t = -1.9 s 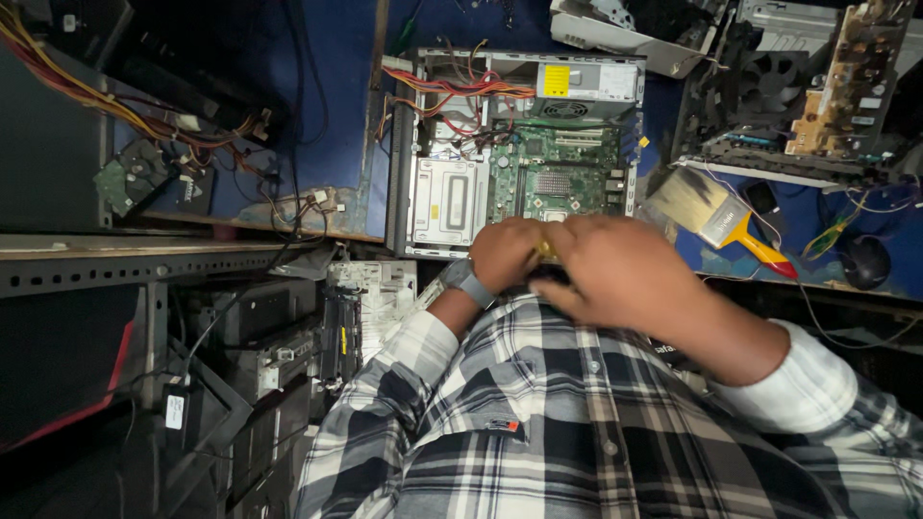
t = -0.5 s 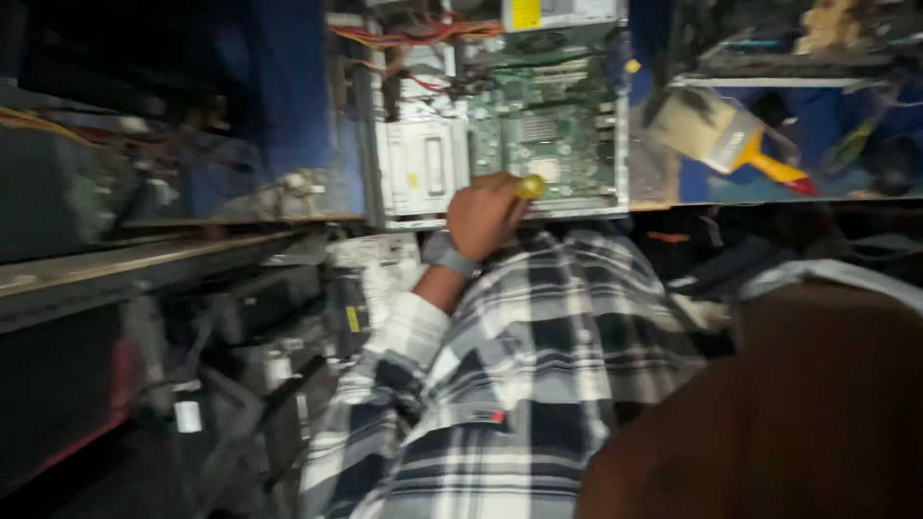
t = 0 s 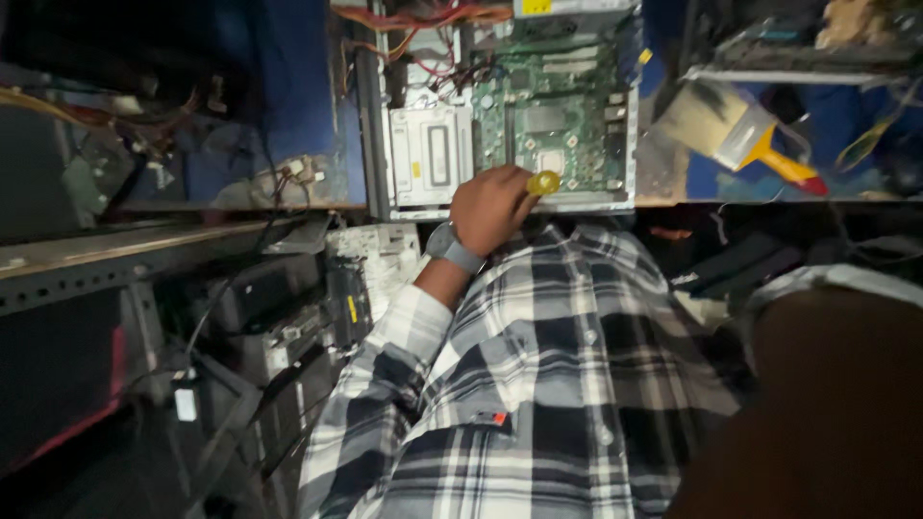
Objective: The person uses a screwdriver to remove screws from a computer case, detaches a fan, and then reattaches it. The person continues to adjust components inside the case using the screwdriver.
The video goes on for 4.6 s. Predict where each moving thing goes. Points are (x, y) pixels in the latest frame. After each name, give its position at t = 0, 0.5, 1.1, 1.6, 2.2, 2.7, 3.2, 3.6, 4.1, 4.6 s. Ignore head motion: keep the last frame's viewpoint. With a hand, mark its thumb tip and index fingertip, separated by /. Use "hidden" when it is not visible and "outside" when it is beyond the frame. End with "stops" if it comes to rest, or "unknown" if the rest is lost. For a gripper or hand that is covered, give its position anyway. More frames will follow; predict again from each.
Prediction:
yellow-handled screwdriver: (542, 185) (544, 186) (560, 168) hidden hidden (529, 202) (540, 188) (547, 178) (480, 186) (455, 205)
right hand: outside/(637, 505) outside/(617, 453) (512, 193)/(541, 132) (550, 216)/(523, 189) (545, 209)/(541, 185) (539, 219)/(528, 178) (532, 217)/(522, 171) (553, 202)/(534, 149) (595, 166)/(584, 165) (606, 181)/(600, 178)

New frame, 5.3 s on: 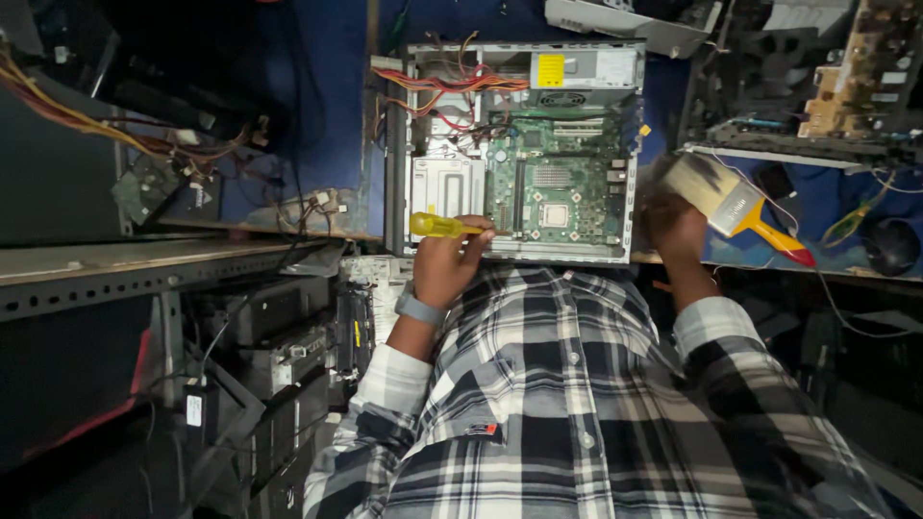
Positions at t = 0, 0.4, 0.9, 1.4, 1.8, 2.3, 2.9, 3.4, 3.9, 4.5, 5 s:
yellow-handled screwdriver: (454, 228) (482, 229) (496, 228) (496, 231) (498, 230) (505, 248) (478, 244) (478, 245) (481, 251) (485, 257) hidden
right hand: (648, 199)/(654, 194) (536, 221)/(534, 162) (485, 243)/(469, 216) (485, 247)/(467, 221) (485, 248)/(467, 220) (469, 260)/(501, 260) (470, 265)/(480, 240) (487, 272)/(489, 244) (492, 277)/(480, 251) (495, 271)/(466, 238) (497, 278)/(470, 258)

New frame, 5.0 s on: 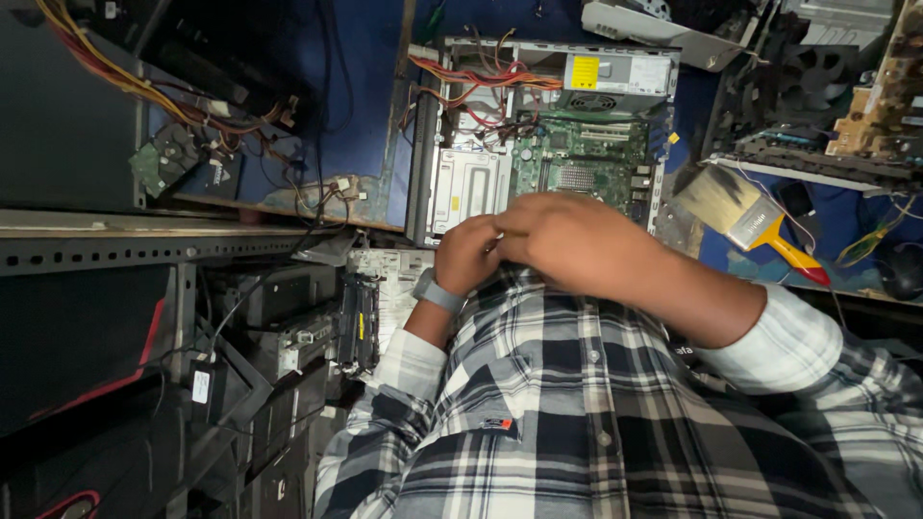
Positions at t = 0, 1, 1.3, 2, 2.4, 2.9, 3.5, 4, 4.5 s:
yellow-handled screwdriver: hidden hidden hidden (482, 242) (447, 242) (448, 241) (488, 239) (504, 255) (608, 162)
left hand: (505, 243)/(509, 227) (511, 240)/(515, 227) (506, 241)/(513, 227) (515, 232)/(498, 231) (510, 238)/(492, 235) (512, 238)/(494, 234) (538, 233)/(522, 231) (552, 244)/(538, 243) (618, 184)/(623, 165)
right hand: (529, 267)/(504, 246) (521, 271)/(504, 234) (525, 267)/(481, 233) (575, 223)/(558, 192) (584, 213)/(563, 230) (635, 226)/(633, 220) (660, 226)/(661, 214) (665, 221)/(669, 211) (678, 184)/(666, 119)

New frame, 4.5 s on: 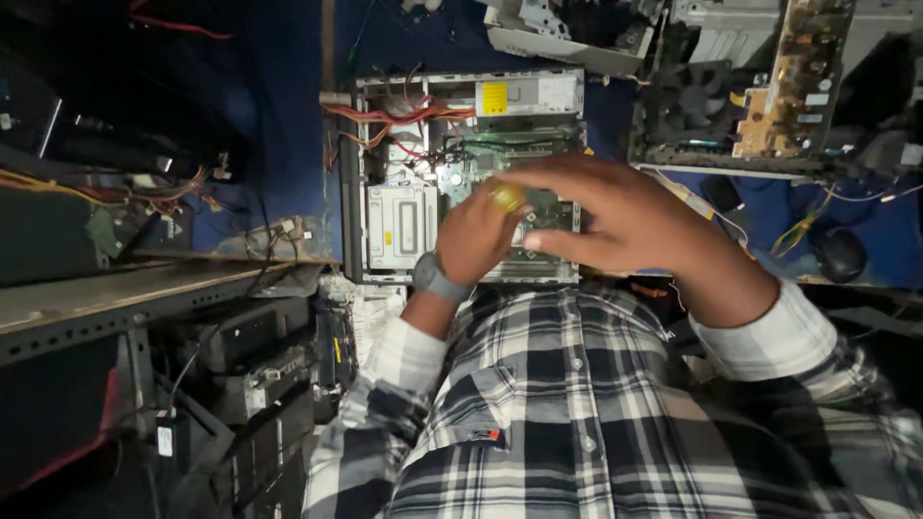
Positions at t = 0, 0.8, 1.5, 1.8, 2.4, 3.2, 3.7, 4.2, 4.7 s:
yellow-handled screwdriver: (508, 198) (584, 120) (592, 119) (590, 117) (590, 114) (577, 132) (593, 114) (592, 121) (585, 133)
left hand: (522, 216)/(521, 199) (570, 143)/(582, 122) (575, 143)/(583, 118) (576, 141)/(585, 117) (576, 142)/(585, 117) (582, 147)/(582, 132) (582, 134)/(585, 127) (583, 141)/(587, 132) (584, 136)/(578, 120)
right hand: (535, 237)/(514, 178) (572, 136)/(570, 94) (579, 135)/(580, 89) (581, 135)/(577, 89) (581, 130)/(578, 86) (581, 109)/(599, 143) (577, 112)/(613, 104) (592, 134)/(618, 116) (604, 154)/(582, 116)

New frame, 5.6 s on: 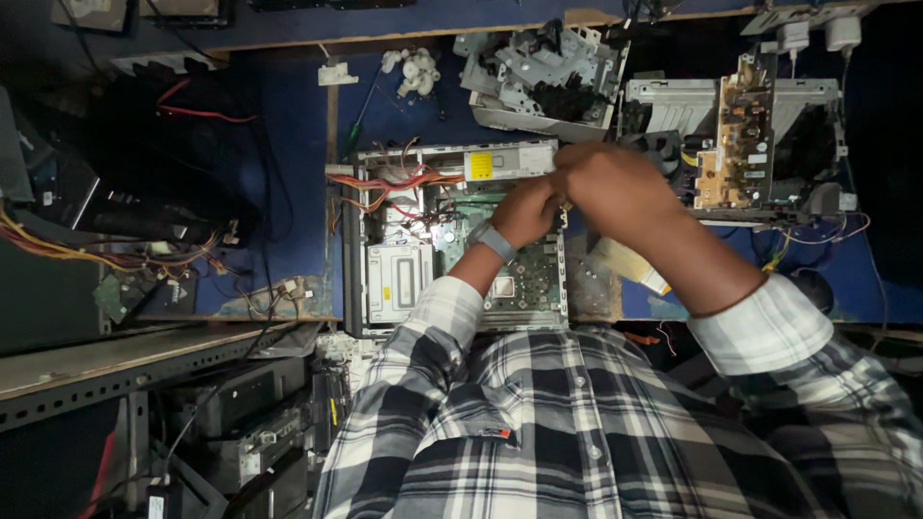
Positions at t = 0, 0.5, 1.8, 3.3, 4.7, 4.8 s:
yellow-handled screwdriver: (562, 199) hidden (529, 203) (400, 347) (409, 221) (411, 215)
left hand: (560, 200)/(566, 190) (559, 199)/(561, 189) (544, 208)/(546, 200) (443, 335)/(432, 330) (432, 235)/(430, 224) (432, 233)/(428, 222)
right hand: (580, 201)/(560, 187) (567, 194)/(556, 181) (602, 226)/(599, 192) (602, 295)/(603, 279) (406, 238)/(377, 197) (408, 232)/(380, 193)

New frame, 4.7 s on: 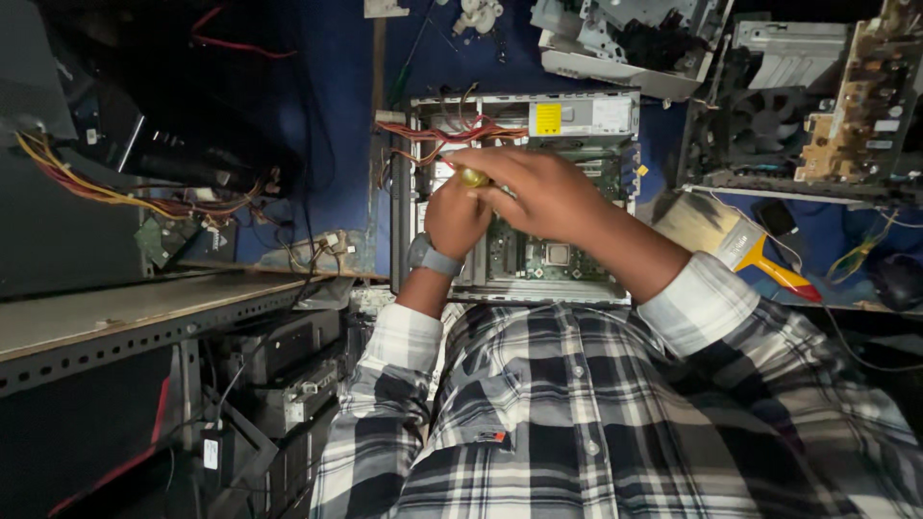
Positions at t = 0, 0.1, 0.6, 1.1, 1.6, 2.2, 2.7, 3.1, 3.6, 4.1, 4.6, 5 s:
left hand: (491, 194)/(490, 181) (490, 191)/(488, 178) (490, 187)/(487, 169) (494, 188)/(490, 172) (493, 195)/(485, 186) (494, 189)/(498, 183) (500, 184)/(495, 171) stops
right hand: (478, 197)/(451, 149) (480, 192)/(455, 145) (482, 185)/(464, 145) (484, 185)/(466, 145) (446, 170)/(472, 183) (440, 173)/(478, 182) (497, 188)/(473, 177) (492, 182)/(481, 169) (485, 171)/(491, 157) (492, 172)/(485, 154) (489, 187)/(462, 170) (494, 180)/(472, 157)

